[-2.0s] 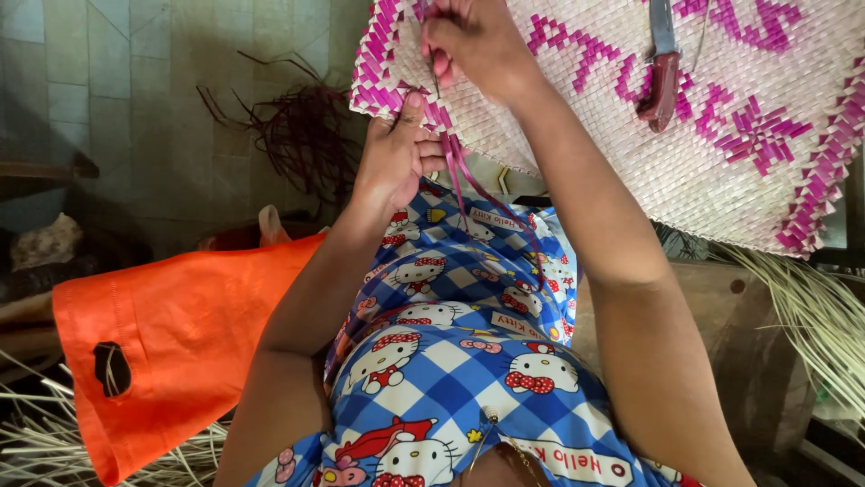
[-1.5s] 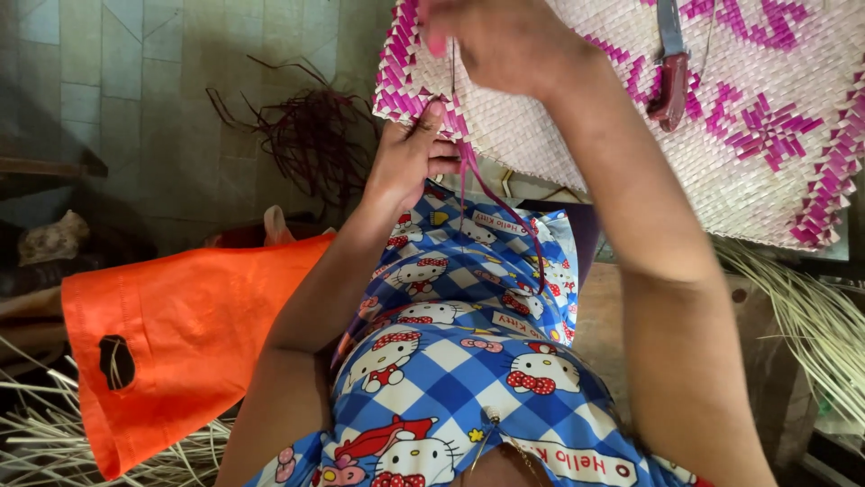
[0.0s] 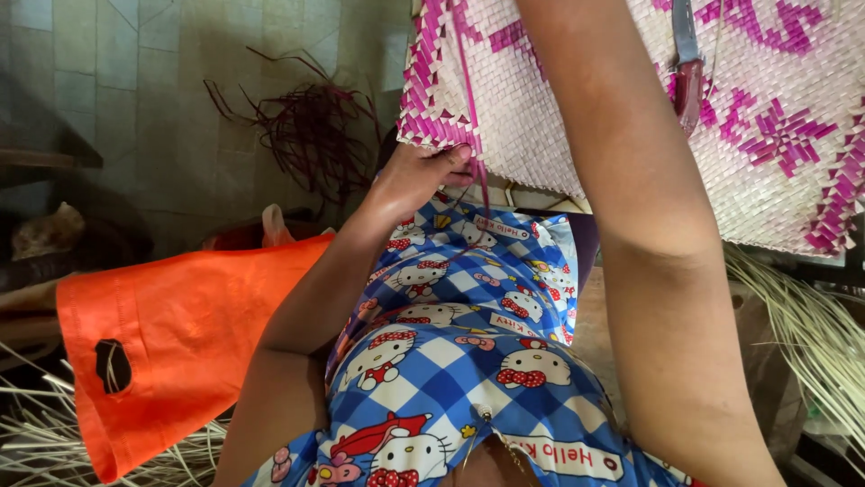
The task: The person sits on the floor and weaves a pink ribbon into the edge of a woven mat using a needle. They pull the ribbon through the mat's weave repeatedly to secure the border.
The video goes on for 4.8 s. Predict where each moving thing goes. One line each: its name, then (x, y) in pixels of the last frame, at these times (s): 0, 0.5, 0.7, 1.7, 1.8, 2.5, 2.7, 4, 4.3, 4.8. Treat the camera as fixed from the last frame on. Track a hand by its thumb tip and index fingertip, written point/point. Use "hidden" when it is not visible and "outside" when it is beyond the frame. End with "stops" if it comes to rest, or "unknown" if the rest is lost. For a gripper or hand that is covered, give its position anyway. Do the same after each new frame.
woven mat with pink lettering: (669, 108) (670, 122) (645, 123) (641, 123) (641, 123) (638, 126) (636, 126) (638, 131) stops
pink ribbon strip: (464, 133) (455, 103) (455, 103) (452, 99) (453, 100) (454, 103) (454, 103) (439, 86) stops
thin metal needle: hidden hidden (475, 100) (460, 99) (460, 99) (464, 115) (464, 116) (453, 115) stops
left hand: (465, 150)/(468, 140) (455, 145)/(459, 146) (457, 143)/(460, 140) (457, 147)/(460, 149) (455, 148)/(460, 147) (454, 145)/(454, 142) (453, 145)/(456, 140) (476, 166)/(438, 138) (474, 168)/(438, 123) (473, 165)/(434, 146)

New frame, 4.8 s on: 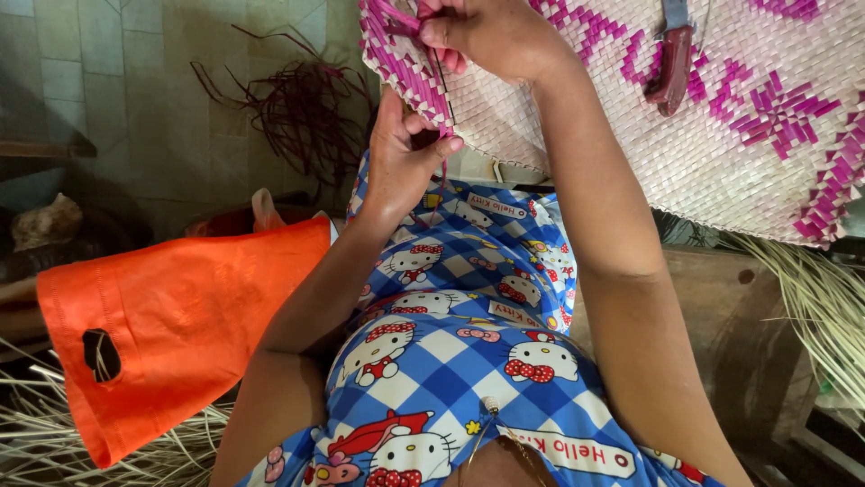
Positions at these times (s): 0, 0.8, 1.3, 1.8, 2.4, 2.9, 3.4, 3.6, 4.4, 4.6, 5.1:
woven mat with pink lettering: (638, 104) (634, 102) (632, 104) (631, 103) (628, 103) (627, 103) (626, 101) (630, 102) (624, 101) stops
pink ribbon strip: (424, 51) (419, 52) (422, 54) (416, 55) (410, 59) stops
left hand: (460, 139)/(417, 118) (449, 138)/(410, 134) (449, 136)/(420, 133) (446, 135)/(413, 135) (445, 137)/(421, 121) (439, 134)/(426, 133) (449, 139)/(428, 136) (452, 140)/(429, 136) (448, 139)/(419, 147) (446, 139)/(419, 145) (439, 135)/(426, 140)
right hand: (427, 30)/(430, 37) (419, 24)/(422, 37) (423, 21)/(425, 38) (418, 18)/(421, 41) (409, 32)/(406, 27) (412, 31)/(411, 35) (411, 29)/(412, 39) (409, 33)/(408, 35) (412, 36)/(419, 59) (413, 22)/(419, 47) (419, 17)/(422, 46)

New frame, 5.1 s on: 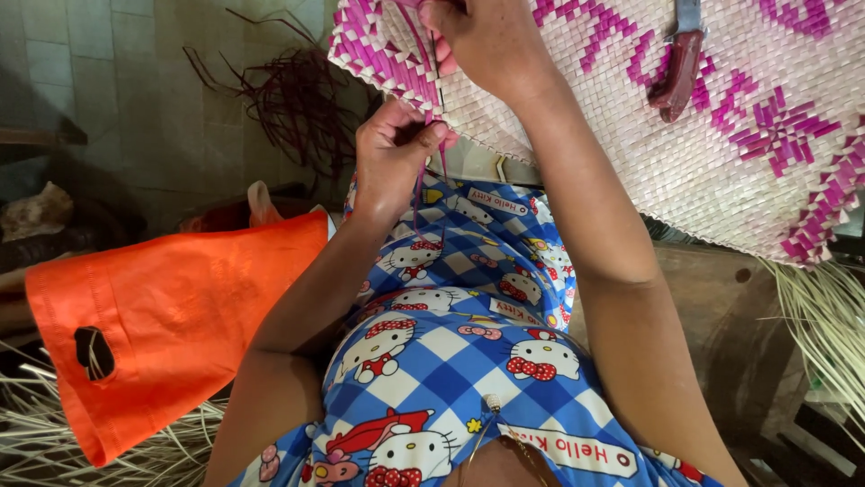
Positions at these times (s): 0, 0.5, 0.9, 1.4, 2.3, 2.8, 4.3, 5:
pink ribbon strip: (420, 47) (422, 51) (420, 49) (421, 46) (421, 48) (422, 49) (421, 48) (437, 121)
right hand: (433, 2)/(435, 33) (422, 16)/(433, 50) (425, 17)/(427, 40) (423, 8)/(437, 46) (434, 5)/(439, 52) (431, 1)/(435, 49) (429, 9)/(434, 49) (434, 7)/(444, 56)

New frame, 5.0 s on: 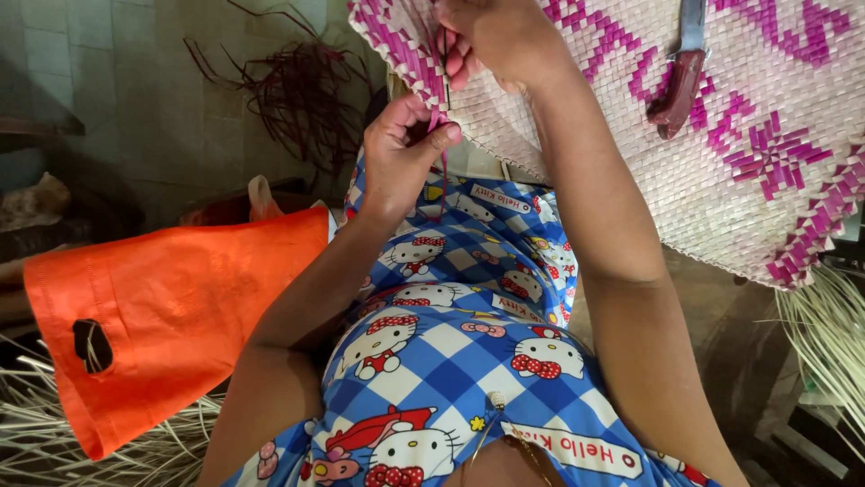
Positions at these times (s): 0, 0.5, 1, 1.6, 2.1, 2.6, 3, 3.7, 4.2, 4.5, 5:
pink ribbon strip: (437, 119) (435, 120) (430, 118) (429, 55) (432, 60) (437, 69) (442, 64) (439, 61) (442, 58) (441, 65) (437, 79)
left hand: (459, 129)/(438, 128) (452, 129)/(433, 120) (447, 123)/(434, 132) (441, 122)/(436, 127) (449, 128)/(438, 132) (435, 112)/(419, 140) (439, 108)/(438, 124) (442, 110)/(448, 128) (442, 115)/(448, 124) (439, 113)/(444, 109) (448, 110)/(448, 105)
right hand: (443, 5)/(448, 54) (432, 3)/(442, 49) (430, 3)/(438, 47) outside/(437, 25) (430, 20)/(442, 70) (441, 46)/(442, 31) (486, 8)/(468, 41) (431, 10)/(431, 17) outside/(458, 7) unknown

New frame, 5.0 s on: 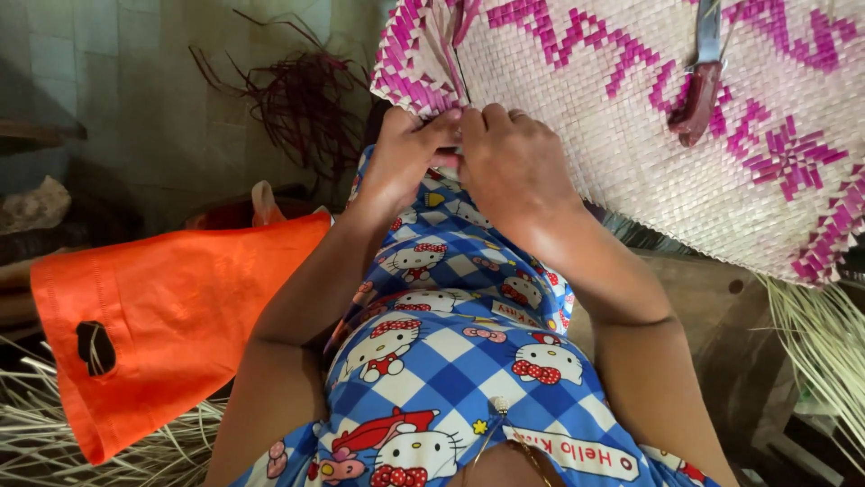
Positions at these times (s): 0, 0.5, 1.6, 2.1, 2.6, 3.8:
woven mat with pink lettering: (649, 122) (655, 123) (682, 116) (658, 115) stops
pink ribbon strip: (457, 84) (479, 135) (471, 78) (467, 80) hidden (463, 72)
left hand: (463, 115)/(462, 110) (467, 124)/(459, 139) (463, 130)/(461, 123) (465, 129)/(467, 125) (464, 135)/(462, 130) (460, 127)/(464, 128)
right hand: (465, 159)/(475, 141) (479, 124)/(479, 127) (506, 20)/(498, 24) outside/(494, 25) unknown

